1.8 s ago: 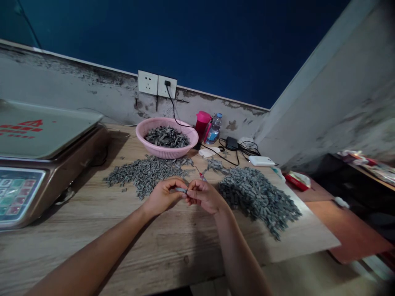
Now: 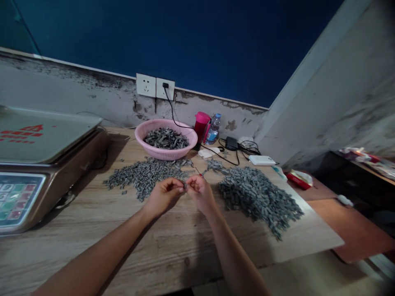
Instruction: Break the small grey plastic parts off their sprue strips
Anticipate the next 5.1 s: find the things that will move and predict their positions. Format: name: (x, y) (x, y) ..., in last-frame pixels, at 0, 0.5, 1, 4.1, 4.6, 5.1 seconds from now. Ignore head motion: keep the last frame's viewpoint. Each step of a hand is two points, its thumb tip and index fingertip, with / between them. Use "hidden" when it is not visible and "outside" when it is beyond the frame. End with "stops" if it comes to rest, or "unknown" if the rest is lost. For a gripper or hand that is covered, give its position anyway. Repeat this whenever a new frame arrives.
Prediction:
left hand: (185, 189)/(182, 187) (179, 186)/(177, 177) (180, 187)/(182, 181) unknown

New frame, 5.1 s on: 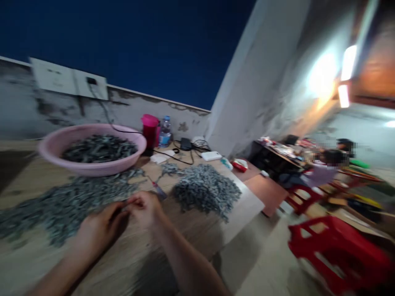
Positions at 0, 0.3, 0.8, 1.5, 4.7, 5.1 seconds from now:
small grey plastic strip piece: hidden hidden hidden hidden (148, 187) (140, 183)
left hand: (125, 212)/(125, 208) (119, 209)/(123, 205) (116, 206)/(119, 206) (123, 210)/(130, 207) unknown
right hand: (124, 207)/(123, 203) (129, 203)/(123, 203) (188, 167)/(185, 167) (148, 178)/(147, 179) (152, 179)/(154, 180) (141, 183)/(141, 188)

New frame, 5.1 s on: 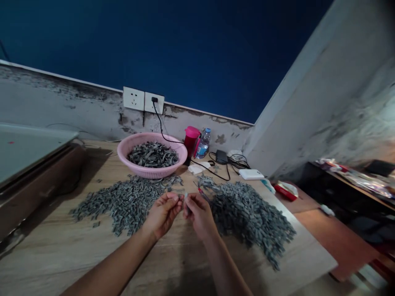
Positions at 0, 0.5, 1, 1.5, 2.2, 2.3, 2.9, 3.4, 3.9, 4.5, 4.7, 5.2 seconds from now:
small grey plastic strip piece: (185, 196) (182, 201) (184, 204) (186, 205) (183, 205) (181, 206) (180, 206) (178, 207) (181, 202) (179, 204) (179, 204) (182, 201)
left hand: (178, 198)/(176, 197) (181, 202)/(179, 199) (183, 205)/(180, 193) (187, 211)/(185, 197) (187, 209)/(184, 202) (187, 210)/(184, 203) (187, 211)/(185, 205) (183, 208)/(184, 208) (178, 205)/(180, 206) (177, 205)/(180, 205) (177, 206)/(182, 205) (181, 200)/(177, 199)
right hand: (187, 197)/(186, 202) (183, 203)/(184, 212) (185, 205)/(188, 209) (186, 201)/(186, 204) (189, 203)/(187, 204) (189, 204)/(187, 206) (187, 206)/(189, 206) (181, 208)/(188, 204) (183, 205)/(184, 199) (185, 203)/(181, 198) (182, 205)/(180, 202) (186, 201)/(186, 202)

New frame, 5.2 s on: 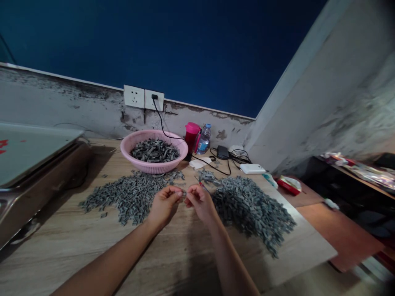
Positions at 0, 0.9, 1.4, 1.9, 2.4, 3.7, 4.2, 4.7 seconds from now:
left hand: (183, 192)/(179, 191) (187, 198)/(182, 187) (187, 199)/(183, 193) (184, 196)/(185, 196) (182, 197)/(186, 198) (183, 203)/(186, 195) (183, 204)/(183, 196) (185, 197)/(183, 192)
right hand: (187, 193)/(187, 194) (188, 196)/(188, 195) (187, 197)/(186, 196) (188, 197)/(187, 195) (188, 198)/(185, 187) (186, 203)/(184, 187) (181, 204)/(182, 188) (186, 200)/(186, 187)

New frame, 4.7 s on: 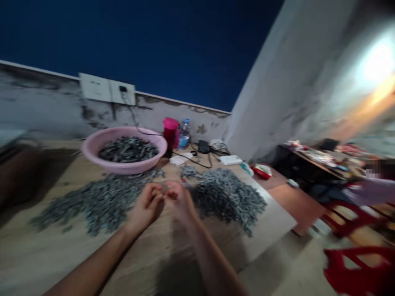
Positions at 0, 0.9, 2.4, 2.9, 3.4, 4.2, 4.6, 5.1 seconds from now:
small grey plastic strip piece: hidden hidden hidden (152, 196) (145, 197) (149, 200) (146, 200) (145, 201)
left hand: (162, 194)/(160, 190) (164, 197)/(165, 194) (125, 211)/(126, 208) (137, 203)/(136, 204) (143, 198)/(140, 197) (149, 205)/(146, 199) (148, 205)/(146, 198) (145, 203)/(145, 198)
right hand: (164, 198)/(164, 184) (165, 194)/(167, 186) (145, 200)/(143, 203) (153, 194)/(158, 193) (149, 198)/(151, 194) (152, 197)/(156, 200) (149, 199)/(157, 203) (146, 200)/(153, 203)

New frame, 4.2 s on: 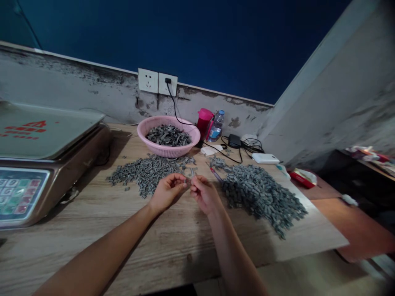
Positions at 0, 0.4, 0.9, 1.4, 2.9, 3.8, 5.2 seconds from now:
small grey plastic strip piece: (188, 181) (186, 181) (185, 181) (184, 182) (182, 182) (186, 185) (184, 188)
right hand: (192, 178)/(194, 183) (188, 180)/(194, 185) (187, 180)/(191, 184) (187, 181)/(189, 185) (188, 183)/(191, 184) (191, 186)/(192, 185) (189, 191)/(192, 188)

